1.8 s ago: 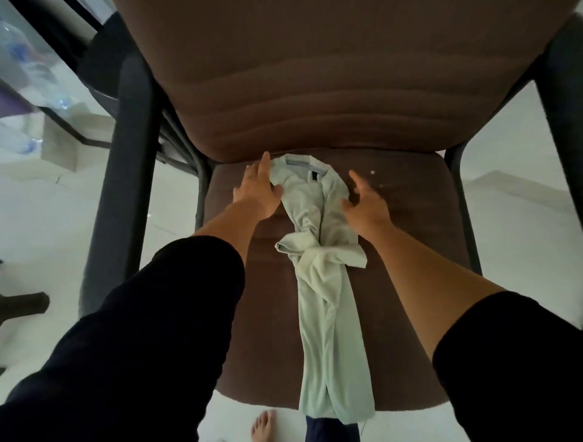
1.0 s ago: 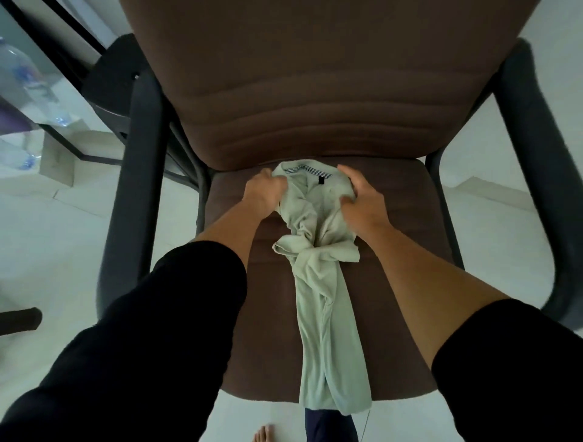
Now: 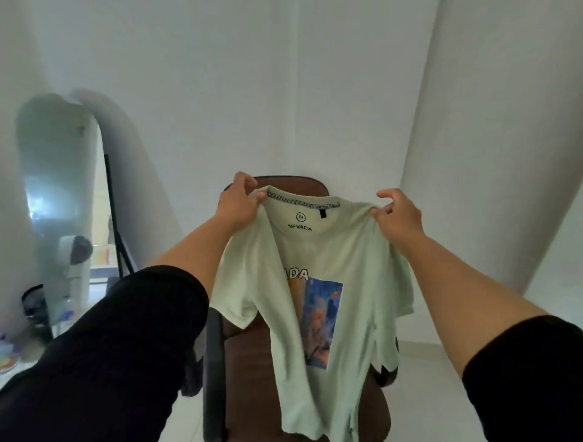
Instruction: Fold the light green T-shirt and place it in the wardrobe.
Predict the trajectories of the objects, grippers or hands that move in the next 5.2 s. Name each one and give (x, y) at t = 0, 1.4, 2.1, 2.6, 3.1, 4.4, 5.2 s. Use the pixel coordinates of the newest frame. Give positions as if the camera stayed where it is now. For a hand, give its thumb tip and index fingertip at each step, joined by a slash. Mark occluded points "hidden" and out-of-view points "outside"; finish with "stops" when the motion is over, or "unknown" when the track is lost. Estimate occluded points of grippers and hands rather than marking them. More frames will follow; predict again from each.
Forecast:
light green T-shirt: (316, 301) (355, 259) (337, 265) (336, 293) (353, 302) (330, 340) (364, 396)
left hand: (261, 189)/(257, 185) (313, 156)/(323, 154) (317, 162)/(311, 140) (267, 209)/(261, 204) (303, 195)/(297, 206) (258, 219)/(276, 236) (258, 249)/(317, 245)
right hand: (373, 209)/(376, 195) (353, 236)/(343, 243) (322, 251)/(334, 261) (379, 221)/(378, 229) (372, 225)/(374, 203) (347, 229)/(350, 215) (396, 282)/(359, 280)

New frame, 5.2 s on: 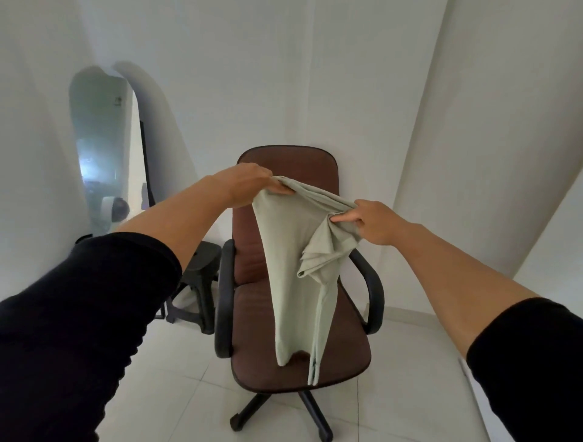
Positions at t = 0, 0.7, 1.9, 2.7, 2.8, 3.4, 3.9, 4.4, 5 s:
light green T-shirt: (303, 269) (306, 301) (300, 314) (300, 333) (300, 334) (301, 295) (301, 315) (301, 323) (306, 313)
left hand: (249, 183)/(295, 184) (280, 216)/(303, 216) (273, 270)/(290, 266) (282, 294)/(287, 283) (285, 293)/(287, 283) (288, 258)/(289, 254) (281, 330)/(287, 323) (299, 315)/(288, 300) (304, 305)/(293, 283)
right hand: (355, 217)/(328, 216) (354, 243)/(335, 247) (319, 282)/(312, 278) (310, 296)/(312, 286) (308, 295)/(311, 285) (314, 262)/(315, 261) (322, 321)/(318, 318) (307, 313)/(316, 300) (312, 301)/(323, 292)

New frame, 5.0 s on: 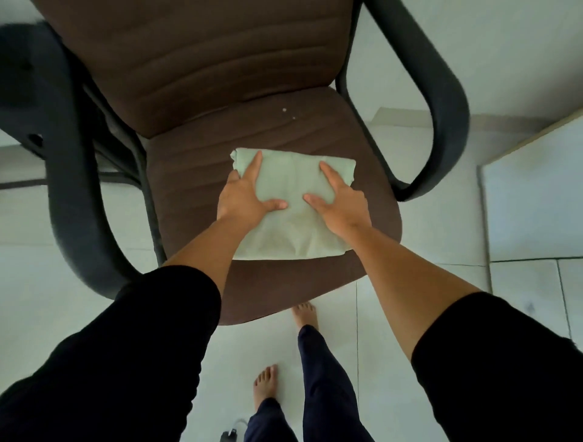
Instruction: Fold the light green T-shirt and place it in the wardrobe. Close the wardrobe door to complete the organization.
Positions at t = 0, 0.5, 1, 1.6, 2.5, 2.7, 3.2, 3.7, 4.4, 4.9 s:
light green T-shirt: (293, 205) outside hidden hidden outside outside outside stops
left hand: (288, 199)/(256, 148) outside unknown
right hand: (306, 189)/(325, 158) outside unknown

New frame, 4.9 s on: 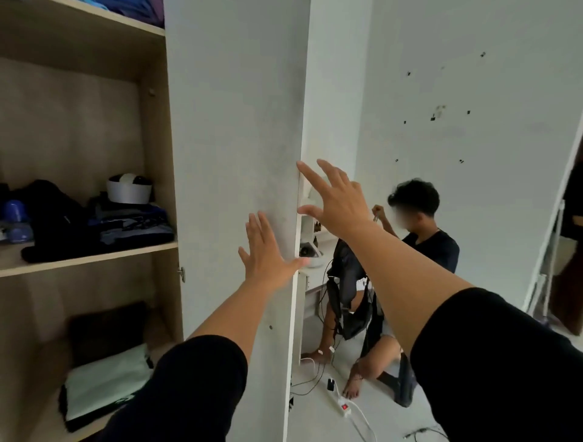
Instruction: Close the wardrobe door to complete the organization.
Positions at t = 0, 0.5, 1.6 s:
white wardrobe door: (239, 205) (232, 224) (73, 253)
left hand: (308, 256)/(257, 212) (288, 263)/(250, 219) outside
right hand: (298, 206)/(301, 159) (278, 209)/(291, 156) (19, 220)/outside

